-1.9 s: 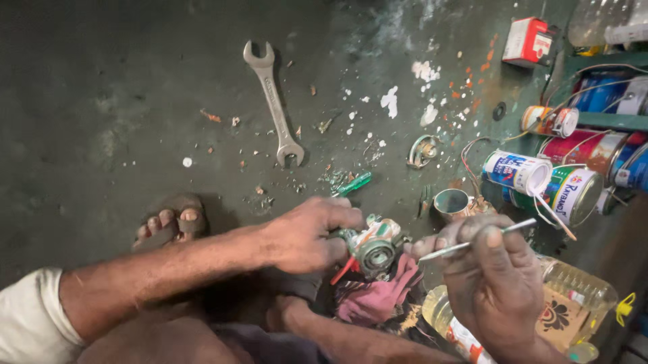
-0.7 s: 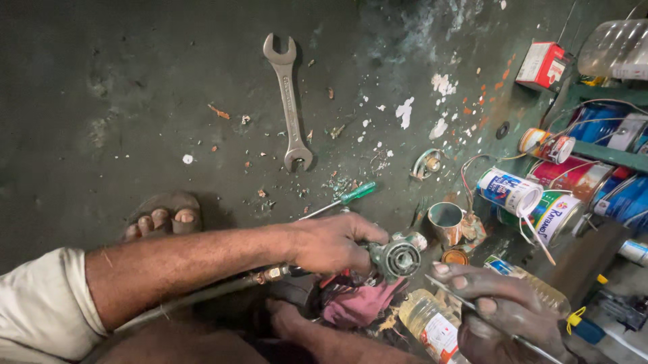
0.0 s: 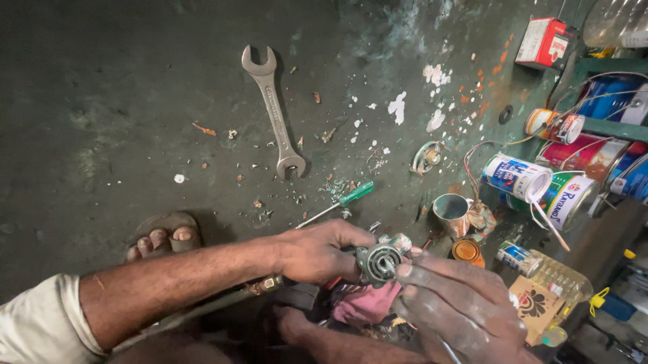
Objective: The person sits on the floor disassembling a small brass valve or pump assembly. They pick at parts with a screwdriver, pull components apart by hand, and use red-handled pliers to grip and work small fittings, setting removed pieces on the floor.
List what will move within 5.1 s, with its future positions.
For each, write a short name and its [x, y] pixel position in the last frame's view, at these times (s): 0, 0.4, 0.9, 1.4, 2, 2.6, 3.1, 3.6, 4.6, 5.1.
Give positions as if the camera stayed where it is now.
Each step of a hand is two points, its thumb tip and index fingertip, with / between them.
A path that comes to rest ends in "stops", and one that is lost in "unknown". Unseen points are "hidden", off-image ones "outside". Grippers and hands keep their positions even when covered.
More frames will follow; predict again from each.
metal spray gun body with hose: [382, 261] [365, 285] [395, 281] [388, 281] [428, 302] [475, 343] [469, 349] [458, 343] [485, 286] [508, 307]
thin metal needle rod: [425, 315] [420, 262] [461, 317] [497, 345] outside outside outside outside hidden hidden
left hand: [365, 273]/[385, 274] [350, 291]/[373, 291] [373, 292]/[385, 293] [371, 296]/[380, 294] [404, 314]/[433, 310] [433, 334]/[458, 321] [429, 343]/[449, 339] [423, 340]/[445, 335] [444, 291]/[466, 276] [485, 319]/[500, 303]
right hand: [394, 300]/[409, 288] [401, 279]/[398, 269] [431, 304]/[438, 303] [415, 306]/[413, 297] outside outside outside outside outside [514, 332]/[494, 316]

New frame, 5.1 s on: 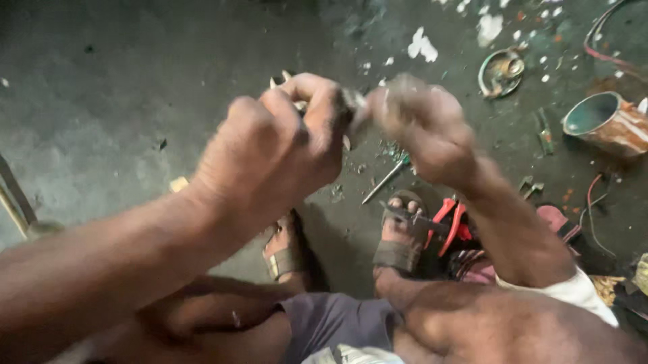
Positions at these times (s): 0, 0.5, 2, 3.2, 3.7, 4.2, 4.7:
metal spray gun body with hose: [349, 109] hidden hidden [361, 138] [413, 172] [418, 169] [411, 189]
thin metal needle rod: hidden hidden hidden [454, 161] [497, 142] [490, 120] [470, 139]
left hand: [289, 121]/[297, 102] [257, 129]/[256, 118] [273, 229]/[313, 206] [354, 149]/[362, 102] [393, 182]/[418, 150] [402, 182]/[432, 166] [395, 198]/[424, 166]
right hand: [385, 134]/[371, 132] [442, 114]/[424, 126] [586, 257]/[575, 223] [489, 137]/[449, 137] [481, 149]/[489, 131] [478, 128]/[488, 122] [460, 151]/[459, 132]

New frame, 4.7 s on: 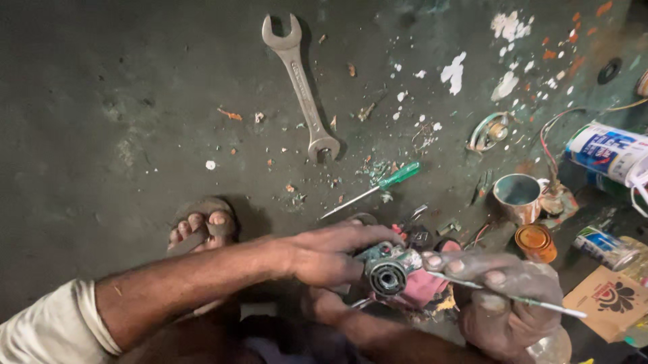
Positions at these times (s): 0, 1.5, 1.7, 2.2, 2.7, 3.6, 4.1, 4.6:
metal spray gun body with hose: [388, 272] [415, 258] [405, 257] [410, 256] [399, 269] [357, 290] [278, 232] [311, 261]
thin metal needle rod: [504, 294] [493, 326] [481, 332] [516, 326] [554, 320] [528, 350] [434, 258] [457, 300]
left hand: [371, 281]/[404, 245] [386, 276]/[388, 250] [378, 271]/[381, 250] [378, 261]/[380, 244] [373, 275]/[382, 255] [349, 296]/[393, 248] [282, 207]/[310, 222] [319, 253]/[329, 269]
right hand: [485, 296]/[494, 278] [472, 320]/[492, 316] [466, 327]/[481, 323] [437, 302]/[440, 303] [569, 336]/[566, 316] [553, 336]/[528, 332] [419, 266]/[435, 255] [443, 303]/[471, 294]

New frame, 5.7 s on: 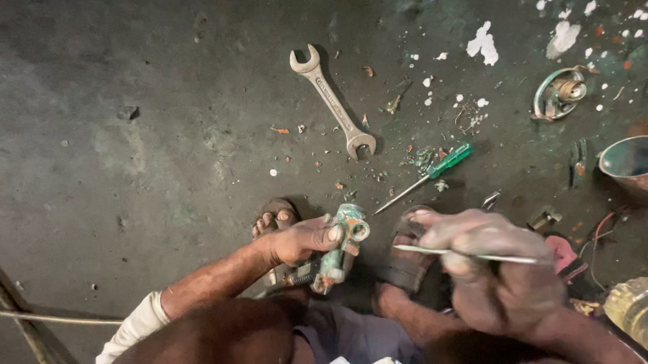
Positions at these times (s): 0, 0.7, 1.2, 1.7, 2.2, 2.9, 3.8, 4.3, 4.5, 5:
metal spray gun body with hose: [343, 241] [351, 241] [339, 232] [354, 224] [362, 215] [335, 225] [343, 184] [350, 198] [345, 194] [357, 187]
thin metal needle rod: [471, 255] [476, 223] [479, 207] [446, 211] [390, 246] hidden [528, 200] stops
red-handled pliers: [411, 251] [411, 251] [411, 251] [411, 251] [411, 251] [411, 251] [466, 227] [523, 230] [495, 249] [393, 257]
flat steel blade: hidden hidden hidden hidden hidden hidden hidden [469, 202] [463, 166] [467, 160]
left hand: [339, 231]/[361, 251] [347, 234]/[368, 248] [336, 230]/[357, 229] [362, 252]/[367, 234] [374, 247]/[374, 230] [333, 254]/[343, 246] [347, 207]/[348, 206] [341, 217]/[364, 189] [341, 209]/[370, 187] [354, 202]/[372, 185]
right hand: [397, 296]/[442, 242] [382, 280]/[379, 271] [494, 191]/[480, 185] [421, 225]/[419, 208] [371, 238]/[375, 217] [492, 171]/[494, 177] [444, 233]/[460, 247] [522, 251]/[535, 228] [493, 281]/[494, 238] [442, 316]/[411, 278]

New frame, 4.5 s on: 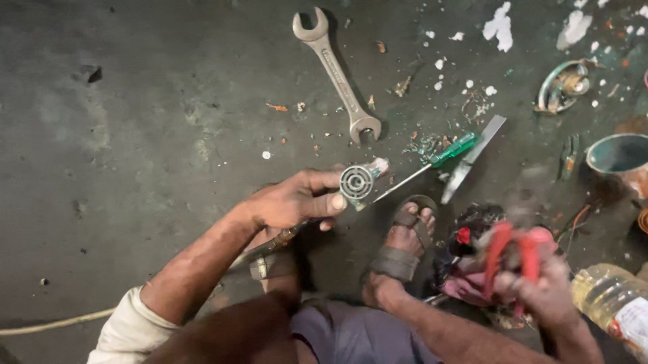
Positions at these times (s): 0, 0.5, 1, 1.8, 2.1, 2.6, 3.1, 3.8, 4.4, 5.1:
metal spray gun body with hose: [356, 184] [367, 176] [372, 181] [369, 164] [373, 166] [389, 191] [391, 199] [380, 195] [336, 167] [355, 184]
red-handled pliers: [516, 248] [404, 253] [411, 249] [412, 209] [384, 238] [410, 256] [410, 256] [410, 256] [410, 256] [395, 240]
left hand: [354, 201]/[382, 177] [365, 193]/[380, 174] [370, 202]/[382, 168] [367, 181]/[377, 169] [362, 185]/[372, 170] [374, 208]/[383, 183] [377, 216]/[380, 188] [375, 216]/[375, 184] [343, 194]/[340, 169] [357, 209]/[356, 181]
right hand: [492, 275]/[493, 232] [443, 312]/[409, 272] [436, 311]/[419, 269] [415, 233]/[448, 192] [407, 279]/[397, 237] [404, 207]/[383, 216] [389, 224]/[388, 217] [388, 218]/[382, 218] [444, 325]/[440, 296] [410, 266]/[393, 231]

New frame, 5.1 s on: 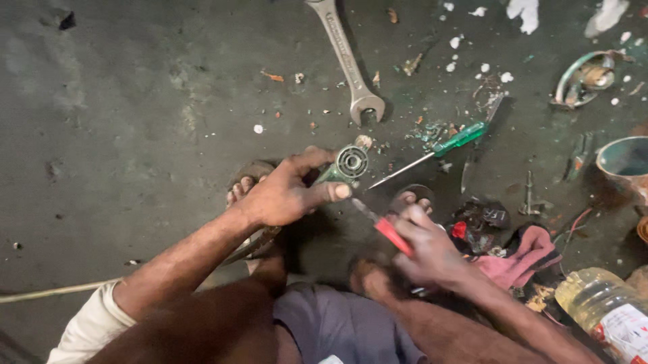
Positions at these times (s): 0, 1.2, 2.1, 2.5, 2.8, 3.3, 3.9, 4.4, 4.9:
metal spray gun body with hose: [349, 165] [362, 152] [356, 165] [354, 151] [355, 153] [356, 148] [364, 161] [362, 153] [362, 152]
red-handled pliers: [386, 227] [399, 192] [385, 230] [400, 211] [390, 221] [398, 189] [391, 190] [391, 220] [407, 190]
left hand: [349, 191]/[351, 162] [361, 178]/[361, 130] [355, 195]/[359, 177] [358, 184]/[359, 156] [362, 189]/[364, 156] [358, 174]/[363, 153] [362, 180]/[367, 150] [365, 182]/[371, 148] [363, 170]/[371, 147]
right hand: [400, 256]/[386, 218] [422, 238]/[423, 213] [423, 306]/[403, 269] [428, 265]/[411, 234] [422, 288]/[406, 273] [427, 250]/[422, 228] [424, 270]/[406, 228] [427, 295]/[405, 267] [438, 241]/[430, 217]

